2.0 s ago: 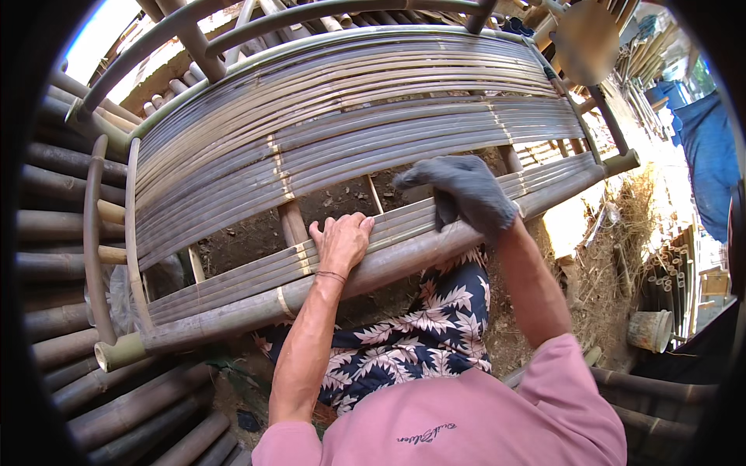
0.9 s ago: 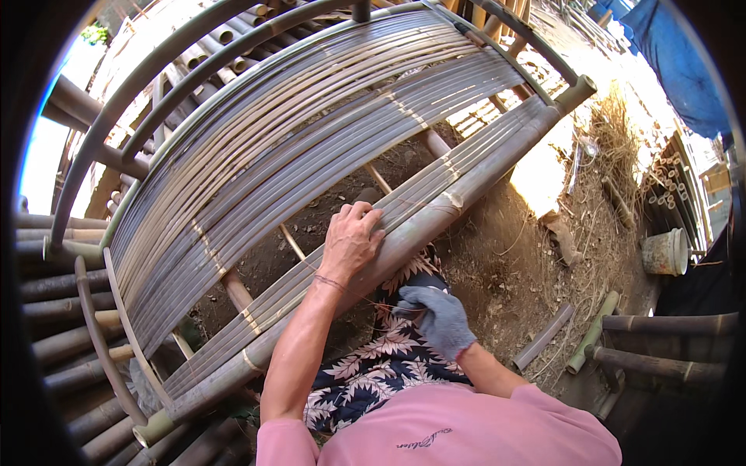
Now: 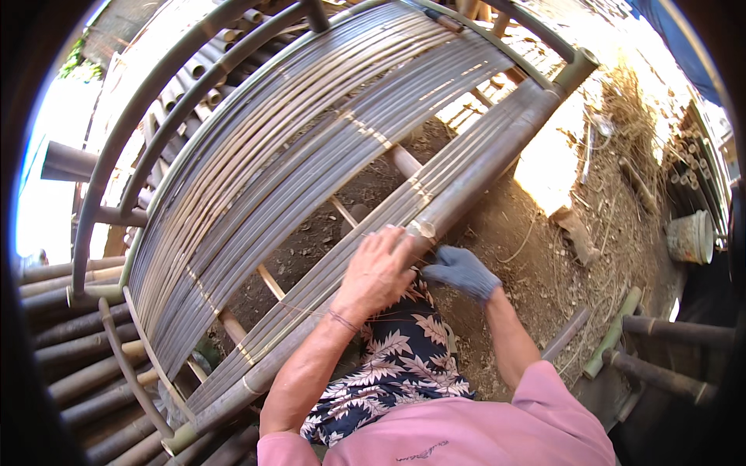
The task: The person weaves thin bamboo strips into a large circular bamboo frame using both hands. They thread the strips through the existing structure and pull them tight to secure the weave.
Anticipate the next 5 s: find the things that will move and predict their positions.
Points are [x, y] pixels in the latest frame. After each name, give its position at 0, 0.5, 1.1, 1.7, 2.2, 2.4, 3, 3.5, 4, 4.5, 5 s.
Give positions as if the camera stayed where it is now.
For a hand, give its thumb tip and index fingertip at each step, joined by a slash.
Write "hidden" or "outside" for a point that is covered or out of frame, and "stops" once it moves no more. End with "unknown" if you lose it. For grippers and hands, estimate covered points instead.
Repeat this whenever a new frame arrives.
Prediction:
thin reddish binding cord: [414, 270] [415, 297] [446, 262] [360, 230] [353, 231] [360, 232] [503, 270] [346, 225] [405, 245] [388, 234] [391, 250]
left hand: [409, 271]/[408, 235] [401, 288]/[378, 298] [415, 265]/[389, 273] [361, 230]/[362, 228] [346, 228]/[347, 232] [352, 232]/[351, 234] [506, 293]/[490, 301] [345, 247]/[330, 235] [353, 242]/[352, 246] [351, 237]/[352, 243] [343, 243]/[341, 239]
right hand: [427, 270]/[433, 260] [452, 299]/[459, 301] [488, 252]/[497, 262] [369, 219]/[374, 220] [374, 219]/[360, 194] [391, 223]/[388, 185] [574, 172]/[557, 182] [387, 182]/[387, 200] [455, 259]/[471, 261] [405, 247]/[426, 246] [415, 267]/[430, 268]

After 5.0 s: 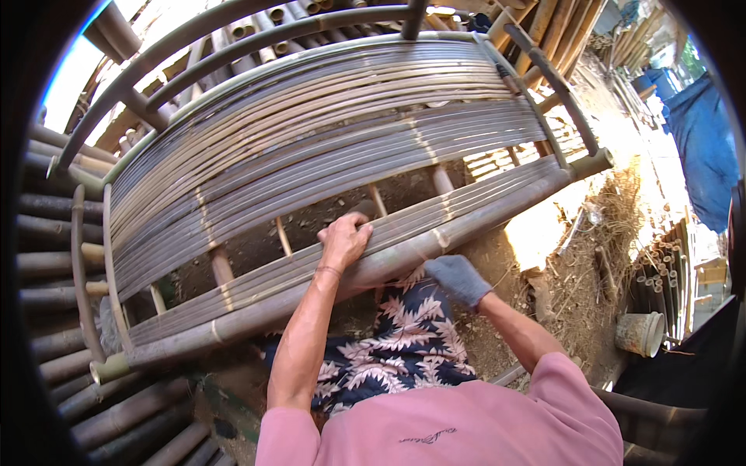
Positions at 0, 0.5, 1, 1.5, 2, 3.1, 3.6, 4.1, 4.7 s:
thin reddish binding cord: [406, 245] [401, 254] [348, 318] [287, 236] [306, 264] [296, 250] [302, 262] [386, 301] hidden
left hand: [367, 223]/[363, 220] [321, 285]/[322, 281] [377, 386]/[381, 379] [291, 253]/[288, 254] [297, 257]/[296, 256] [261, 248]/[264, 250] [274, 232]/[275, 243] [302, 259]/[298, 239] [424, 214]/[423, 201]
right hand: [424, 265]/[431, 271] [510, 249]/[500, 258] [323, 289]/[333, 298] [293, 227]/[298, 228] [295, 294]/[308, 295] [329, 291]/[343, 295] [315, 294]/[323, 300] [494, 346]/[485, 347] [519, 179]/[522, 178]

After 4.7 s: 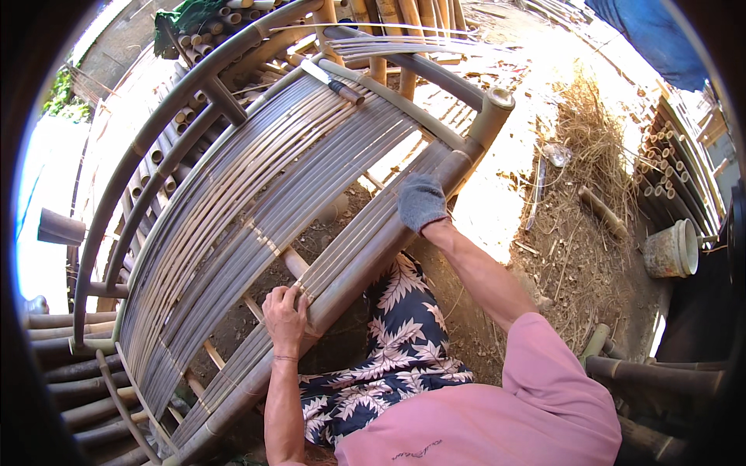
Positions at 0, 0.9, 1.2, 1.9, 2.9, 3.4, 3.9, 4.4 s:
thin reddish binding cord: [394, 200] [427, 240] [491, 185] [410, 170] [417, 214] [396, 173] [382, 193] [397, 188]
left hand: [304, 299]/[296, 288] [409, 292]/[411, 277] [439, 204]/[431, 180] [401, 211]/[386, 194] [399, 210]/[394, 191] [355, 216]/[358, 211] [374, 203]/[374, 207] [376, 190]/[377, 196]
right hand: [403, 198]/[409, 192] [471, 295]/[469, 291] [557, 181]/[556, 171] [439, 155]/[432, 161] [434, 223]/[437, 227] [430, 126]/[431, 128] [389, 175]/[388, 174] [441, 172]/[437, 180]

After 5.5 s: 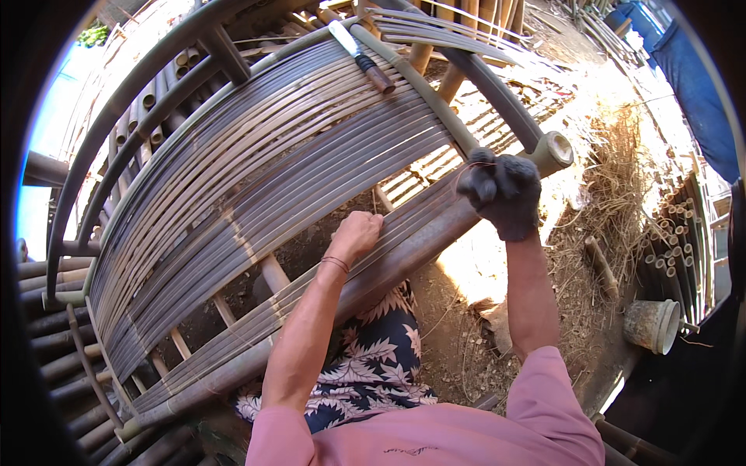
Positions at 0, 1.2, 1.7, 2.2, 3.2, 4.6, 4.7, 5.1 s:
thin reddish binding cord: [431, 183] [420, 242] [417, 242] [442, 239] [538, 224] [405, 198] [416, 183] [380, 205]
long thin bamboo slat: [251, 266] [251, 266] [251, 266] [196, 304] [287, 280] stops
left hand: [375, 220]/[368, 222] [380, 220]/[379, 225] [367, 230]/[362, 224] [220, 277]/[218, 273] [400, 255]/[392, 211] [375, 204]/[377, 209] [335, 200]/[339, 206] [367, 208]/[368, 213]
right hand: [490, 163]/[476, 173] [445, 266]/[460, 276] [466, 266]/[476, 279] [457, 160]/[453, 147] [576, 207]/[571, 205] [437, 230]/[429, 195] [476, 178]/[470, 177] [399, 184]/[400, 185]

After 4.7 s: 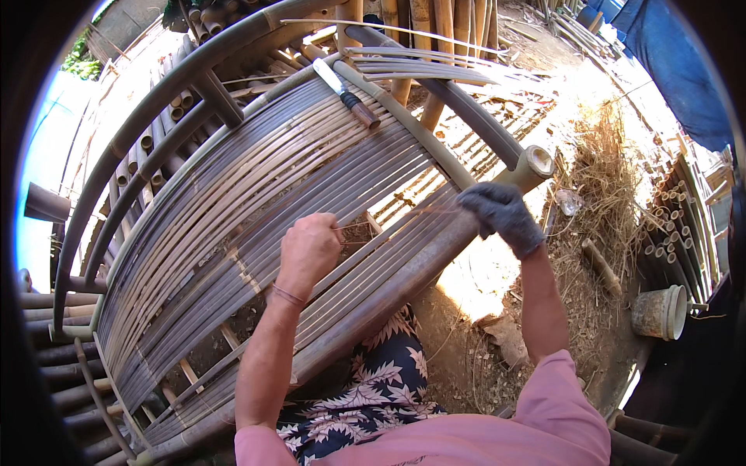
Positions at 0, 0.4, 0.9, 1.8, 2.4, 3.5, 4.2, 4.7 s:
thin reddish binding cord: [408, 211] [378, 234] [380, 233] [379, 238] [403, 241] [407, 237] [384, 258] [407, 254]
long thin bamboo slat: [297, 308] [297, 308] [297, 308] [280, 322] [278, 327] [287, 320] [284, 322] [261, 331]
left hand: [334, 233]/[339, 239] [365, 238]/[367, 242] [373, 236]/[374, 238] [380, 238]/[375, 248] [383, 240]/[370, 230] [379, 241]/[375, 250] [385, 244]/[380, 245] [382, 240]/[375, 229]
right hand: [463, 201]/[458, 200] [394, 213]/[395, 213] [388, 231]/[382, 221] [480, 262]/[496, 237] [428, 238]/[439, 249] [466, 255]/[478, 269] [397, 285]/[404, 287] [438, 271]/[448, 283]

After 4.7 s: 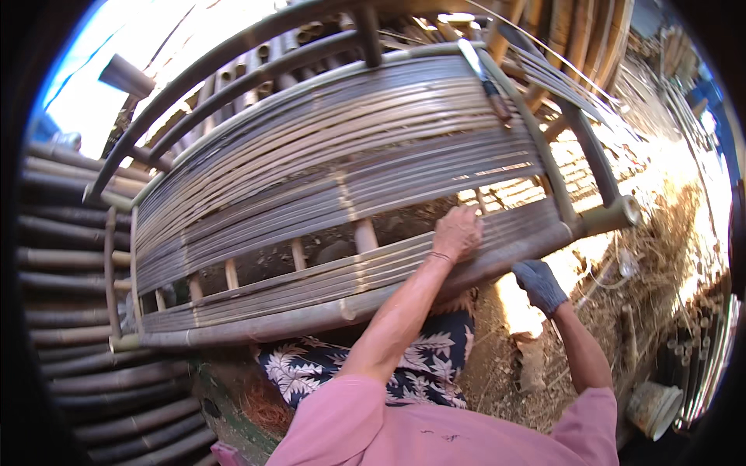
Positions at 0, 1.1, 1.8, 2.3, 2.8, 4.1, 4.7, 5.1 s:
thin reddish binding cord: hidden [343, 292] [375, 317] [330, 252] [314, 257] [319, 284] [327, 287] [328, 292]
long thin bamboo slat: [332, 263] [332, 263] [332, 263] [332, 263] [332, 263] [309, 268] stops
left hand: [483, 221]/[479, 210] [341, 240]/[330, 243] [391, 295]/[397, 290] [301, 256]/[307, 254] [310, 259]/[309, 261] [308, 268]/[312, 272] stops
right hand: [520, 268]/[522, 283] [484, 354]/[492, 346] [366, 344]/[363, 347] [371, 236]/[377, 235] [323, 257]/[328, 243] [335, 298]/[348, 298] [333, 310]/[355, 317] [344, 328]/[356, 331]

